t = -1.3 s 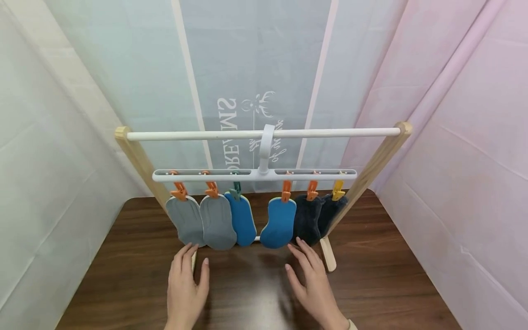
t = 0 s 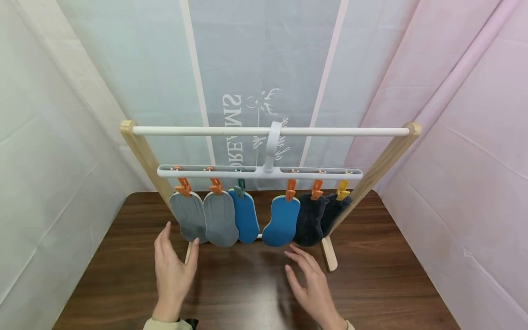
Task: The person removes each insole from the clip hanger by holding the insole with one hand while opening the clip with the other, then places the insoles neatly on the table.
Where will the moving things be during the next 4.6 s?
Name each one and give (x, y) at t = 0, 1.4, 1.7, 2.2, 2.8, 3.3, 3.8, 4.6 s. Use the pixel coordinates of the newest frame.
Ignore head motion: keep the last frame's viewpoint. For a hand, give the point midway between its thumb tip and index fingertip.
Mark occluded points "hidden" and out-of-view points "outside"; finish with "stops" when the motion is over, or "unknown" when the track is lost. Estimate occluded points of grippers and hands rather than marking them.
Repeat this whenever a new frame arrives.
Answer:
gray insole: (189, 217) (189, 217) (191, 221) (188, 228) (185, 232) (186, 234) stops
left hand: (184, 234) (190, 232) (187, 235) (185, 242) (180, 245) stops
right hand: (289, 262) (285, 266) (282, 265) (273, 260) (249, 246) (220, 229) (208, 218) (188, 204)

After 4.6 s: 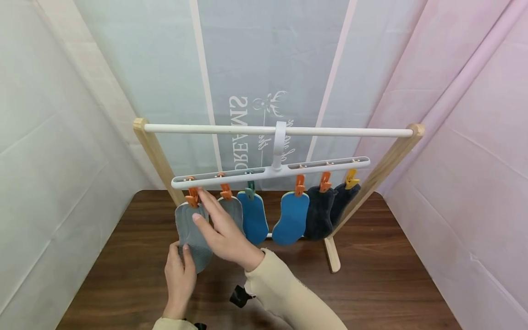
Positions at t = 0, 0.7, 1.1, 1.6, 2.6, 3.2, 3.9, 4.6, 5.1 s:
gray insole: (192, 236) (193, 238) (193, 238) (192, 239) (196, 248) (197, 256) (204, 271) (211, 282) (214, 289)
left hand: (185, 246) (185, 248) (186, 249) (185, 250) (187, 263) (188, 271) (195, 282) (201, 294) (205, 298)
right hand: (196, 202) (188, 195) (190, 194) (189, 190) (192, 185) (188, 185) (191, 184) (196, 187) (198, 194)

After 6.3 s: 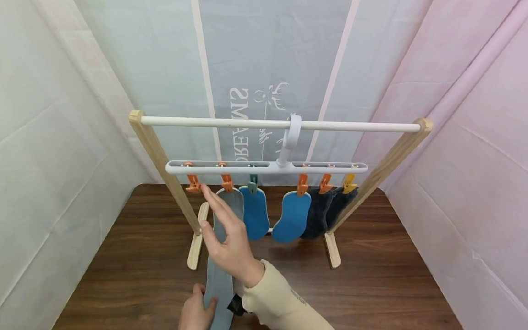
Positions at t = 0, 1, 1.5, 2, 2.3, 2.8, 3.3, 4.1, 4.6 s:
gray insole: (232, 207) (232, 207) (232, 207) (232, 207) (232, 207) (232, 207) (232, 219) (232, 228) (231, 235)
left hand: (213, 301) (213, 301) (215, 300) (218, 272) (219, 251) (221, 236) (225, 233) (225, 241) (222, 243)
right hand: (205, 206) (238, 212) (243, 213) (247, 212) (249, 212) (249, 213) (248, 212) (243, 207) (243, 201)

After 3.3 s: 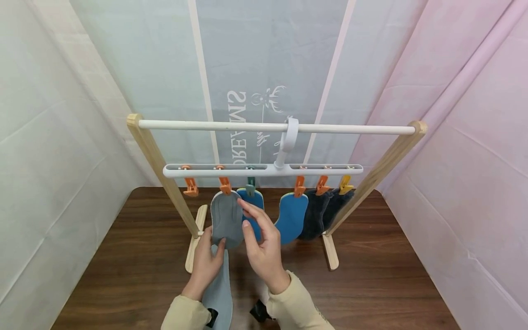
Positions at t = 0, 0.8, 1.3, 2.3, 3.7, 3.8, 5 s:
gray insole: (227, 220) (227, 228) (225, 234) (221, 243) (222, 244) (222, 245) (215, 249)
left hand: (224, 235) (223, 243) (220, 245) (217, 255) (217, 259) (218, 260) (211, 270)
right hand: (245, 214) (241, 208) (241, 203) (228, 190) (222, 187) (224, 186) (217, 186)

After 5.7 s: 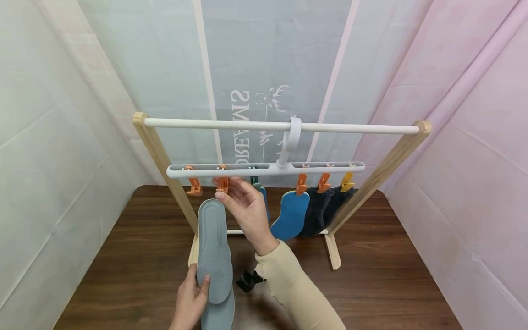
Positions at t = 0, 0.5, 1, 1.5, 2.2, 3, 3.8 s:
gray insole: (214, 251) (214, 260) (215, 271) (219, 281) (219, 284) (219, 284) (224, 288)
left hand: (210, 276) (207, 281) (209, 292) (212, 300) (211, 305) (208, 308) (207, 311)
right hand: (221, 186) (221, 189) (220, 198) (225, 204) (240, 211) (251, 205) (262, 203)

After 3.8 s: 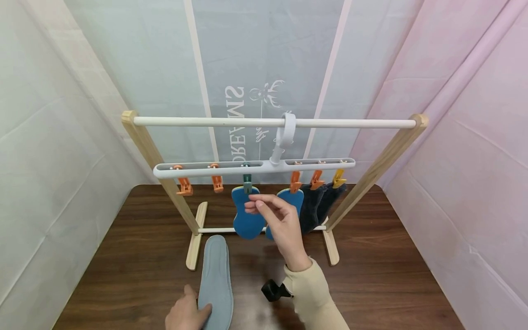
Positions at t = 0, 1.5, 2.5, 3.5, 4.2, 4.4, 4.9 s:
blue insole: (247, 214) (247, 214) (246, 216) (246, 222) (244, 224) (244, 226) (244, 230)
left hand: (205, 309) (238, 242) (244, 231) (243, 238) (241, 241) (241, 243) (240, 250)
right hand: (257, 202) (270, 193) (258, 186) (252, 180) stops

